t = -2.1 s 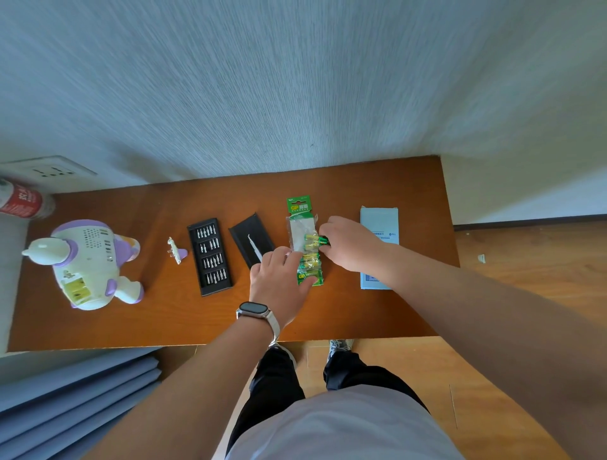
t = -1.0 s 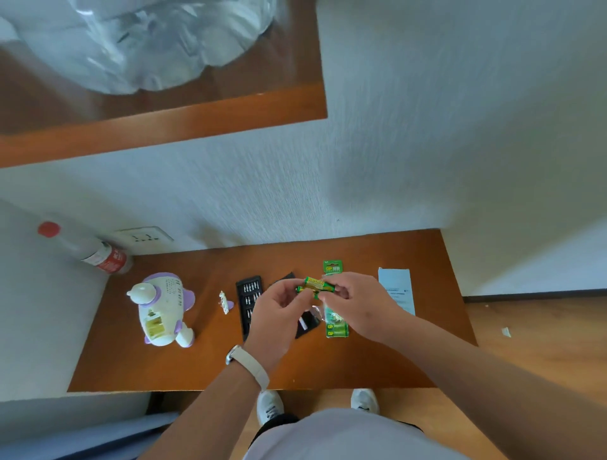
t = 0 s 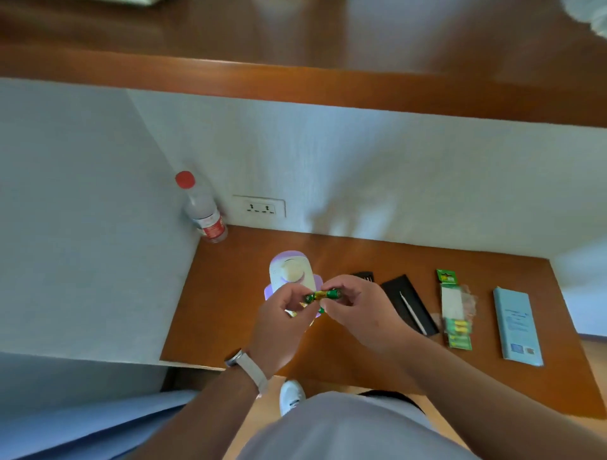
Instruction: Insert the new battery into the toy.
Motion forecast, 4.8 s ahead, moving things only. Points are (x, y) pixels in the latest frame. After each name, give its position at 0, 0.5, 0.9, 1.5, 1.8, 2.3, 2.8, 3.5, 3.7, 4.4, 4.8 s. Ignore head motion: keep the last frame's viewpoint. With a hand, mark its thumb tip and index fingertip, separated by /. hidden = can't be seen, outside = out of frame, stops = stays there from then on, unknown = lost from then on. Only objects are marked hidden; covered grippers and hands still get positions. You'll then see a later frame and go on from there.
green and gold battery: (312, 301) (290, 305) stops
green and gold battery: (328, 294) (322, 298) (307, 302) stops
left hand: (317, 301)/(313, 298) (293, 306)/(287, 299) (295, 307)/(295, 300) (293, 314)/(293, 301) (294, 313)/(292, 304) (348, 332)/(348, 315) (423, 343)/(424, 327) (468, 346)/(459, 330) (464, 344)/(457, 328) (460, 344)/(458, 325) (455, 348)/(455, 325)
right hand: (324, 301)/(319, 295) (315, 304)/(314, 299) (306, 307)/(303, 303) (304, 311)/(300, 305) (307, 309)/(307, 303) (361, 322)/(360, 303) (459, 340)/(450, 327) (495, 333)/(485, 325) (480, 325)/(473, 319) (467, 324)/(455, 313) (465, 320)/(456, 314)

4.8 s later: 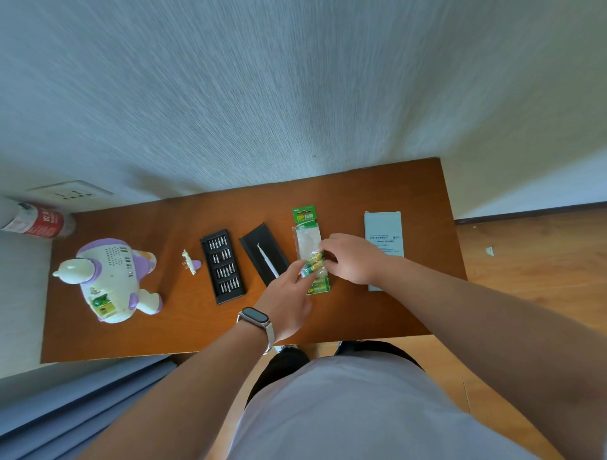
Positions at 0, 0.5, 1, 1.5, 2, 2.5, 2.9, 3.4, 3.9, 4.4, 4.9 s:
green and gold battery: (315, 265) (321, 263) (322, 264) (333, 260) (276, 281) (162, 316) (97, 338) (76, 323) (79, 315) (69, 316) (90, 317)
green and gold battery: (318, 258) (322, 258) (324, 259) (338, 253) (280, 273) (165, 308) (102, 330) (90, 327) (97, 311) (107, 310) (105, 309)
left hand: (310, 294)/(315, 267) (309, 295)/(313, 267) (310, 295)/(313, 268) (317, 274)/(314, 254) (265, 277)/(269, 273) (153, 310)/(152, 307) (87, 328)/(85, 324) (59, 319)/(61, 321) (67, 313)/(64, 304) (68, 318)/(60, 314) (94, 321)/(89, 312)
right hand: (323, 260)/(319, 253) (323, 264)/(323, 254) (326, 264)/(332, 264) (343, 259)/(348, 265) (281, 284)/(288, 291) (165, 316)/(162, 317) (108, 333)/(93, 340) (91, 333)/(83, 333) (93, 318)/(95, 312) (102, 318)/(106, 310) (101, 317)/(102, 311)

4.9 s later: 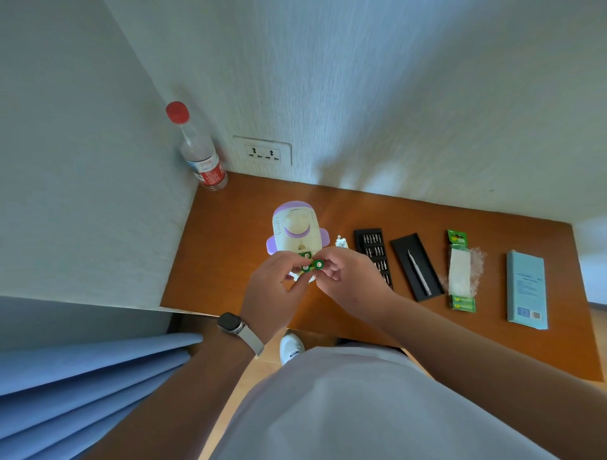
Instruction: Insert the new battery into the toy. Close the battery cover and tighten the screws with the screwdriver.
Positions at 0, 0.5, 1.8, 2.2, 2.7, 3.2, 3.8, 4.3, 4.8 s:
white battery cover with purple fin: (341, 243) (341, 243) (341, 243) (341, 243) (341, 243) (339, 247) (337, 254) (330, 244) (331, 242)
left hand: (309, 272)/(308, 263) (302, 275)/(299, 264) (296, 263)/(282, 247) (302, 253)/(279, 234) (302, 256)/(280, 230) (301, 258)/(284, 230) (301, 259)/(284, 230) stops
right hand: (315, 271)/(312, 266) (310, 273)/(307, 267) (315, 267)/(315, 255) (312, 258)/(315, 242) (330, 251)/(330, 248) (337, 254)/(346, 248) (339, 254)/(332, 250) (328, 247)/(323, 241) (319, 241)/(321, 237)

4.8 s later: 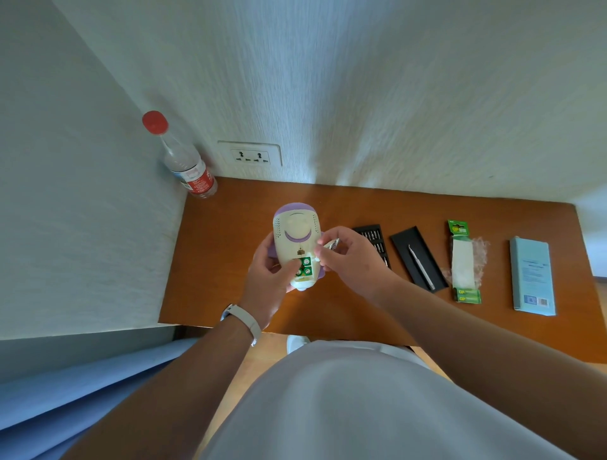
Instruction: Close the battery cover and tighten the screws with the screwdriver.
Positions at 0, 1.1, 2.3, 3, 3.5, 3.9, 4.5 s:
white battery cover with purple fin: (328, 247) (326, 250) (303, 269) (306, 271) (300, 271) stops
right hand: (315, 247)/(317, 243) (320, 257)/(316, 241) (306, 257)/(299, 251) (306, 258)/(299, 248) (295, 260)/(320, 222) (297, 257)/(307, 230) (300, 258)/(314, 229)

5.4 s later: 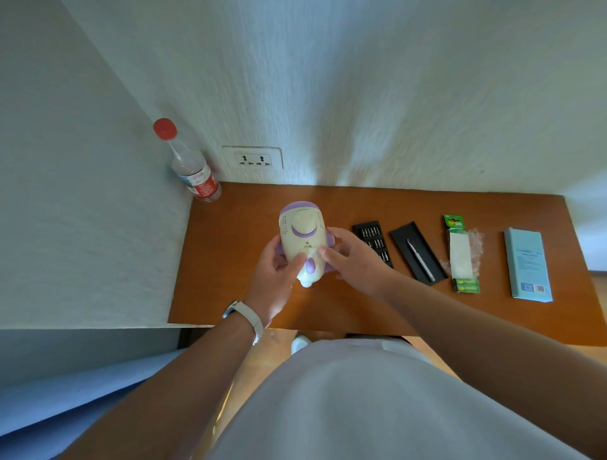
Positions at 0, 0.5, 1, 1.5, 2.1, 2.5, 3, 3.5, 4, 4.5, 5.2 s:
silver screwdriver: (420, 259) (418, 253) (424, 253) (435, 269) (462, 263) (468, 253) (485, 244) (490, 232) (402, 231) (337, 215) (330, 222)
left hand: (304, 253)/(291, 233) (297, 254)/(284, 246) (307, 290)/(308, 288) (391, 261)/(401, 255) (409, 242)/(424, 243) (414, 236)/(429, 237) (426, 231)/(442, 234) (419, 224)/(432, 222) (296, 232)/(299, 227) (286, 236)/(276, 232) (311, 240)/(310, 239)
right hand: (318, 248)/(317, 232) (418, 259)/(424, 257) (417, 263)/(425, 266) (421, 285)/(426, 286) (434, 276)/(447, 280) (441, 269)/(453, 270) (456, 253)/(459, 254) (447, 243)/(453, 246) (389, 244)/(386, 247) (340, 222)/(331, 227) (334, 231)/(327, 231)

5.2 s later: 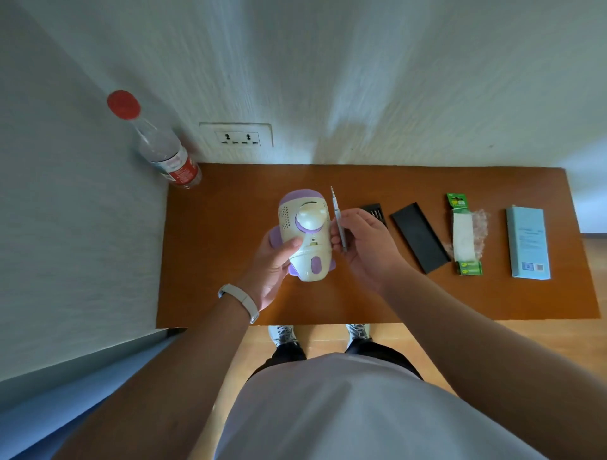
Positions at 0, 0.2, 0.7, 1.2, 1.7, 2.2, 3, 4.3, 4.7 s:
white and purple toy: (305, 234) (307, 233) (311, 203) (313, 171) (285, 225) (252, 300) (272, 314) (421, 226) (469, 220)
white battery cover with purple fin: (316, 263) (316, 263) (322, 239) (338, 223) (339, 268) (335, 314) (350, 330) (447, 286) (475, 283)
silver screwdriver: (339, 219) (344, 217) (387, 191) (498, 159) (575, 235) (507, 277) (465, 283) (567, 231) (566, 228)
left hand: (319, 242)/(310, 231) (316, 241)/(305, 224) (328, 196)/(318, 185) (308, 157)/(296, 129) (305, 233)/(234, 182) (299, 321)/(158, 229) (314, 331)/(156, 247) (438, 237)/(311, 148) (473, 239)/(385, 145)
right hand: (339, 223)/(332, 224) (344, 220)/(337, 222) (385, 193)/(379, 201) (535, 181)/(500, 189) (562, 251)/(576, 252) (507, 302)/(483, 302) (467, 304)/(448, 302) (566, 249)/(524, 234) (542, 239)/(574, 241)

